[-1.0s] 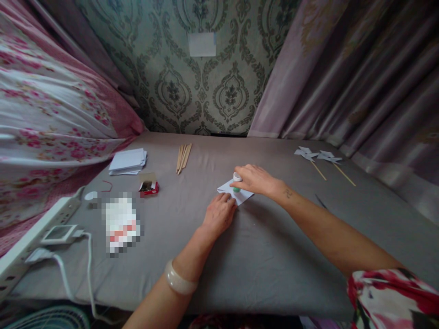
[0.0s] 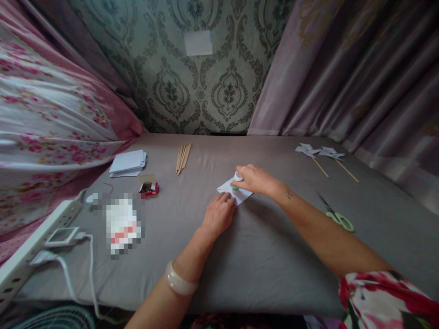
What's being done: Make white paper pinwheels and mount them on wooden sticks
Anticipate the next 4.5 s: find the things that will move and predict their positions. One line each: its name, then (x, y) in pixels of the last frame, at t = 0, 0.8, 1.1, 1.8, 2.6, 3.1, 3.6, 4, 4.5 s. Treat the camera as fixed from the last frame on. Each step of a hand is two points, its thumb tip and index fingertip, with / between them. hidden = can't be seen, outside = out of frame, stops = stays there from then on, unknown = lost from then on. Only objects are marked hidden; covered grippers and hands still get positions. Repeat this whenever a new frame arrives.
green and white glue stick: (237, 182) (237, 183) (239, 183) (237, 182) (311, 157) (282, 176) stops
left hand: (236, 205)/(237, 204) (235, 206)/(237, 204) (235, 206)/(237, 204) (235, 206)/(237, 203) (234, 204)/(235, 202) (225, 194)/(226, 195) (225, 195)/(227, 196) (223, 194)/(227, 192) (235, 208)/(235, 198)
right hand: (233, 183)/(237, 178) (233, 181)/(236, 177) (238, 185)/(235, 180) (233, 180)/(236, 176) (304, 161)/(300, 160) (275, 181)/(277, 179) unknown

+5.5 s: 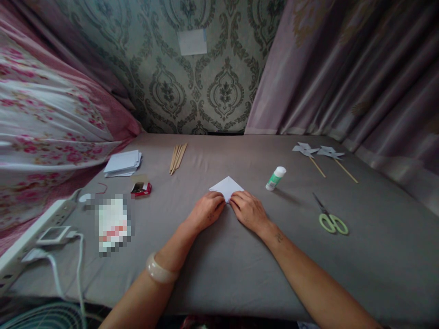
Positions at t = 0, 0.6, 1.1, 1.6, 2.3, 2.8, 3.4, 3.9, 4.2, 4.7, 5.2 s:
left hand: (225, 203)/(227, 206) (215, 202)/(221, 199) (224, 202)/(227, 203) (224, 199)/(226, 200) (223, 202)/(227, 201) (224, 201)/(228, 201) (223, 203)/(228, 202) (223, 203)/(228, 202) (223, 203)/(227, 202) (224, 203)/(226, 202) (227, 203)/(227, 202)
right hand: (230, 201)/(228, 204) (230, 203)/(229, 207) (230, 202)/(229, 205) (231, 198)/(230, 201) (230, 193)/(230, 195) (230, 193)/(230, 195) (231, 194)/(229, 193) (230, 195)/(224, 193) (229, 195)/(224, 195) (231, 194)/(224, 192) (247, 193)/(243, 191)

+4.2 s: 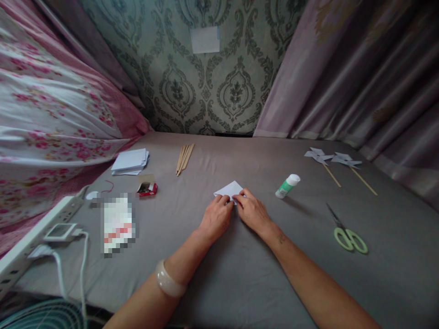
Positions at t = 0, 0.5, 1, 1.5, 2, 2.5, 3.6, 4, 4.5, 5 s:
right hand: (237, 201)/(231, 199) (238, 199)/(231, 196) (255, 199)/(251, 196) (254, 200)/(252, 199) (254, 204)/(252, 204) (241, 213)/(240, 212) (236, 210)/(234, 211) (235, 205)/(233, 200) stops

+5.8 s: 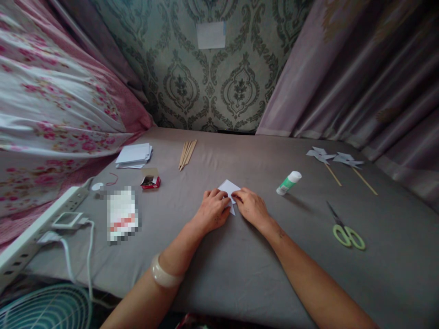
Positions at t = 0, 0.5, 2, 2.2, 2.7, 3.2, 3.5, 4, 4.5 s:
left hand: (229, 207)/(231, 204) (229, 207)/(231, 205) (215, 192)/(217, 192) (213, 189)/(215, 190) (212, 189)/(214, 190) (215, 192)/(217, 193) (220, 195)/(221, 197) (219, 199)/(223, 194) (221, 190)/(226, 186)
right hand: (234, 197)/(231, 196) (234, 197)/(231, 199) (235, 196)/(231, 198) (238, 194)/(232, 193) (236, 198)/(230, 195) (235, 199)/(229, 196) (254, 192)/(249, 186) (247, 200)/(243, 197) (250, 208)/(240, 198)

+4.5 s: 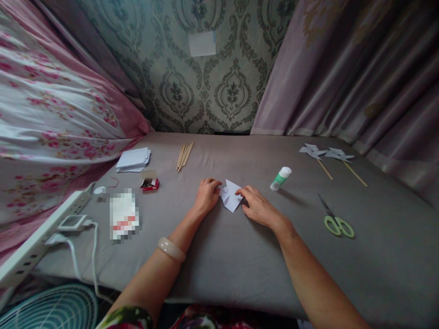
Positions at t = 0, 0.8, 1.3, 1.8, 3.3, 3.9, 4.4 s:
left hand: (217, 189)/(222, 185) (226, 200)/(229, 200) stops
right hand: (245, 204)/(235, 196) (235, 205)/(232, 207) (235, 198)/(233, 201) (235, 196)/(234, 198) (233, 196)/(233, 198) (233, 197)/(233, 199) (280, 189)/(293, 185)

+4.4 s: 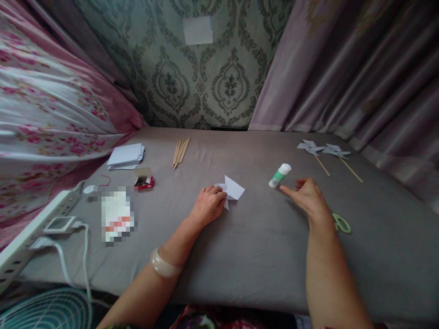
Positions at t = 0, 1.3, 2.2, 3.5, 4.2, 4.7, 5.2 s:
green and white glue stick: (280, 175) (229, 185) (222, 185) (274, 173) stops
right hand: (278, 185)/(291, 182) (232, 183)/(230, 187) (224, 185)/(221, 185) (266, 177)/(270, 173) (268, 192)/(270, 190) (232, 198)/(231, 200) (232, 194)/(229, 194)

